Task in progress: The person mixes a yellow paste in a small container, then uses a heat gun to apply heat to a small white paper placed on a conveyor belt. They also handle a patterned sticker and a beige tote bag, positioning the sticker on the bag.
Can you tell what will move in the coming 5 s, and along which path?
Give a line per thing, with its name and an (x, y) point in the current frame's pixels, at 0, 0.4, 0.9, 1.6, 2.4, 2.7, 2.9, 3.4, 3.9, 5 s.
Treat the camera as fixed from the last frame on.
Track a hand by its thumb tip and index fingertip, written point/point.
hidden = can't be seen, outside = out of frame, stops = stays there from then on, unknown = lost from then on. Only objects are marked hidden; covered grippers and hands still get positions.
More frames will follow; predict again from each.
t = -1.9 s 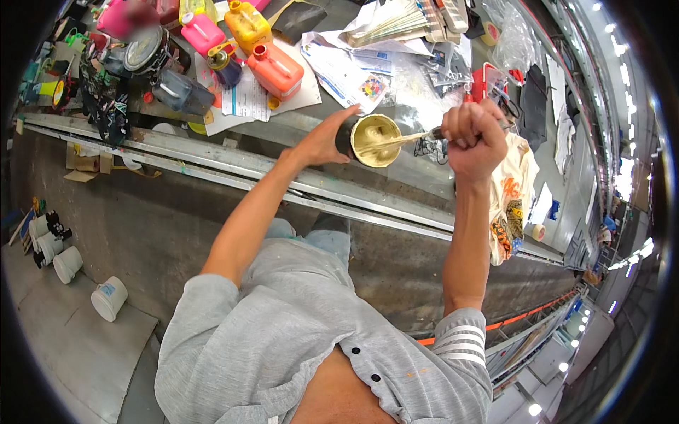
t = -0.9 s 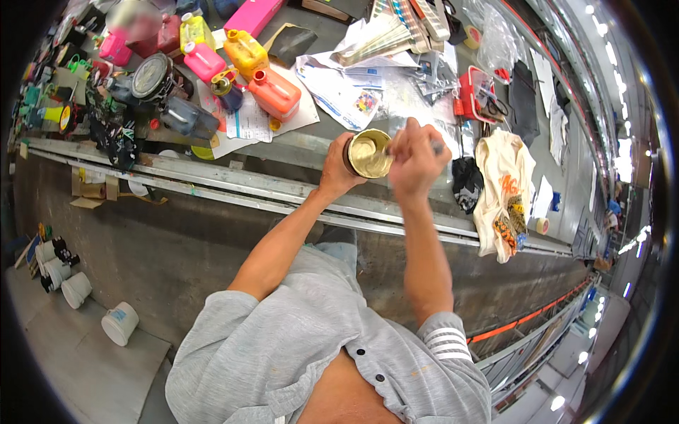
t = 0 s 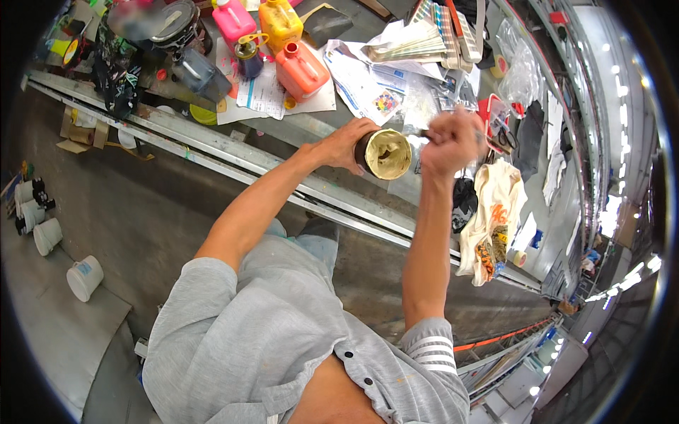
small black container of yellow paste: (384, 154) (386, 152) (383, 160) (382, 164) (376, 162) (374, 161) (379, 165) (386, 170) (384, 170) (389, 150)
long spatula with dark handle: (417, 136) (432, 162) (423, 185) (452, 171) (448, 164) (413, 176) (421, 183) (430, 173) (415, 173) (441, 186)
left hand: (360, 173)/(383, 134) (359, 169)/(383, 123) (369, 182)/(386, 141) (372, 184)/(393, 144) (367, 184)/(373, 140) (369, 184)/(375, 141) (368, 185)/(374, 142) (371, 187)/(378, 144) (372, 190)/(374, 149) (381, 168)/(379, 131)
right hand: (462, 108)/(458, 132) (490, 155)/(489, 170) (423, 212)/(437, 192) (449, 181)/(457, 181) (473, 144)/(465, 167) (419, 154)/(409, 164) (427, 165)/(418, 175) (468, 156)/(461, 174) (454, 150)/(448, 157) (501, 213)/(482, 215)

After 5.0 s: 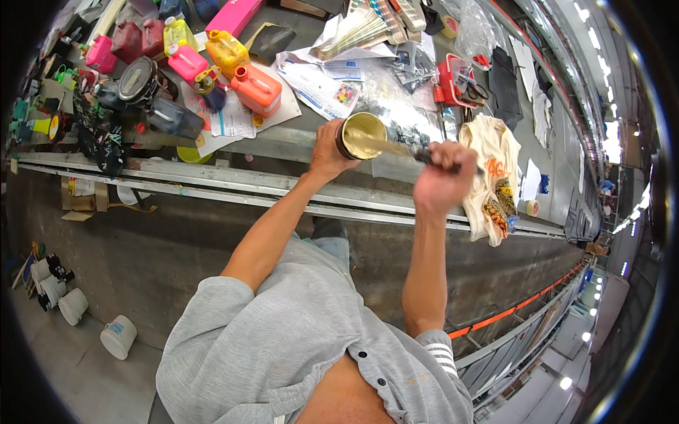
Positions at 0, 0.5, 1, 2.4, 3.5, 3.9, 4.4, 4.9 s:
long spatula with dark handle: (408, 151) (393, 156) (450, 171) (393, 176) (354, 105) (340, 99) stops
left hand: (360, 156)/(346, 121) (361, 157)/(346, 121) (358, 158)/(347, 121) (357, 161)/(347, 123) (367, 95)/(349, 99) (341, 73)/(327, 69) (346, 67)/(323, 74) (345, 66)/(321, 70)
right hand: (477, 158)/(459, 167) (414, 174)/(406, 154) (494, 207)/(490, 190) (416, 207)/(420, 204) (456, 181)/(450, 174) (401, 195)/(396, 196) (354, 165)/(354, 156) (349, 162)/(347, 152)

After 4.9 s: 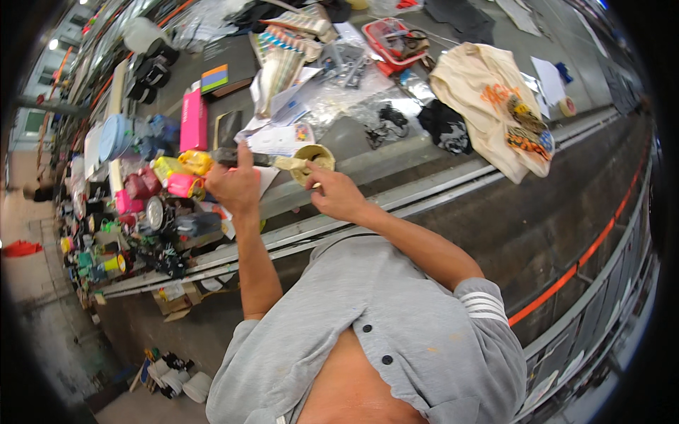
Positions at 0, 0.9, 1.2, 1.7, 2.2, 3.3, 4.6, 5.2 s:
long spatula with dark handle: (267, 161) (273, 177) stops
small white paper: (543, 108) (543, 108) (543, 108) (543, 108) (544, 112) (440, 156) (379, 156) (377, 157)
left hand: (243, 141)/(238, 151) (201, 230)/(204, 224) (413, 125)/(413, 125) (524, 91)/(521, 89) (529, 104)/(525, 101) (412, 164)/(411, 160) (375, 173)/(370, 157) (376, 173)/(369, 157)
right hand: (317, 194)/(312, 187) (451, 171)/(440, 169) (526, 161)/(519, 157) (574, 268)/(574, 262) (566, 262)/(565, 256) (438, 152)/(454, 117) (397, 170)/(389, 158) (395, 172)/(391, 162)

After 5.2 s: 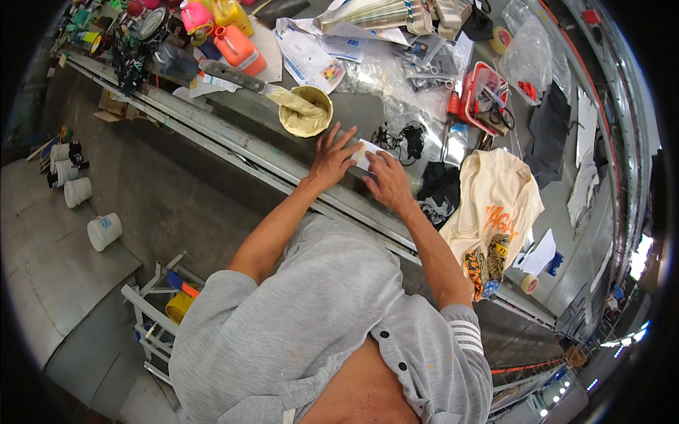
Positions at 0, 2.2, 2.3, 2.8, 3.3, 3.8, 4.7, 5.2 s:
small white paper: (367, 156) (373, 159) (373, 159) (373, 159) (371, 156) (370, 157) (162, 205) (93, 204)
left hand: (353, 162)/(361, 146) (352, 149)/(357, 139) (354, 142)/(356, 132) (335, 194)/(335, 191) (353, 153)/(362, 137) (351, 161)/(352, 143) (172, 217)/(174, 208) (110, 218)/(110, 212)
right hand: (367, 180)/(373, 169) (414, 203)/(405, 199) (415, 212)/(407, 208) (409, 221)/(403, 218) (419, 230)/(413, 228) (408, 229)/(406, 225) (254, 193)/(256, 187) (166, 121)/(166, 116)

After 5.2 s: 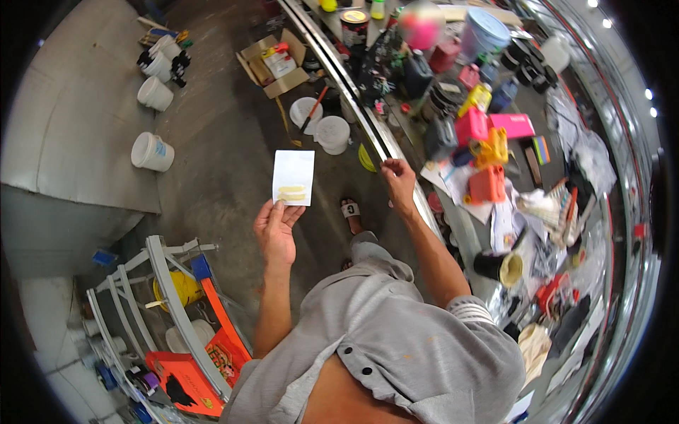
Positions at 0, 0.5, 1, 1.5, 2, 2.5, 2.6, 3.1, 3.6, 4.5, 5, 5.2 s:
small white paper: (293, 178) (241, 108) (212, 97) (159, 119) (147, 139) (114, 196) (113, 211) (95, 250) (90, 275) (80, 294) (94, 319) (106, 324)
left hand: (278, 202)/(283, 196) (236, 145)/(239, 138) (211, 125)/(215, 120) (165, 140)/(168, 136) (150, 157)/(151, 156) (120, 206)/(121, 205) (121, 219)/(122, 218) (105, 254)/(106, 252) (98, 278)/(98, 276) (86, 295)/(87, 293) (95, 316)/(96, 314) (102, 329)/(104, 329)
right hand: (384, 168)/(385, 162) (373, 114)/(369, 107) (389, 118)/(386, 114) (412, 116)/(416, 116) (289, 80)/(287, 82) (121, 120)/(118, 133) (121, 145)/(123, 155) (142, 173)/(154, 171) (120, 223)/(122, 220) (81, 291)/(84, 291) (94, 320)/(96, 319) (106, 325)/(108, 323)

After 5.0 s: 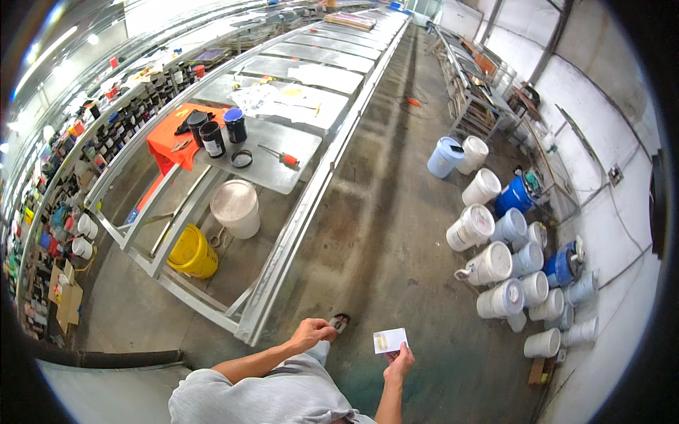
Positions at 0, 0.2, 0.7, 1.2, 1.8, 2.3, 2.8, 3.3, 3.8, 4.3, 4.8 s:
small white paper: (389, 340) (405, 330) (437, 325) (454, 231) (454, 189) (444, 153) (408, 77) (409, 77) (422, 71) (426, 72) (422, 66)
left hand: (332, 329)/(332, 332) (354, 301)/(354, 301) (413, 240)/(412, 238) (361, 235)/(360, 238) (386, 161)/(381, 161) (417, 108)/(415, 113) (403, 78)/(403, 82) (406, 74)/(407, 78) (419, 68)/(419, 71) (423, 70)/(423, 72) (421, 66)/(421, 67)
right hand: (405, 343)/(399, 343) (415, 330)/(410, 333) (432, 313)/(431, 316) (457, 226)/(456, 232) (458, 184)/(456, 190) (446, 152)/(448, 155) (411, 75)/(410, 76) (412, 76)/(410, 79) (426, 72)/(424, 73) (454, 87)/(453, 88) (483, 94)/(483, 98)

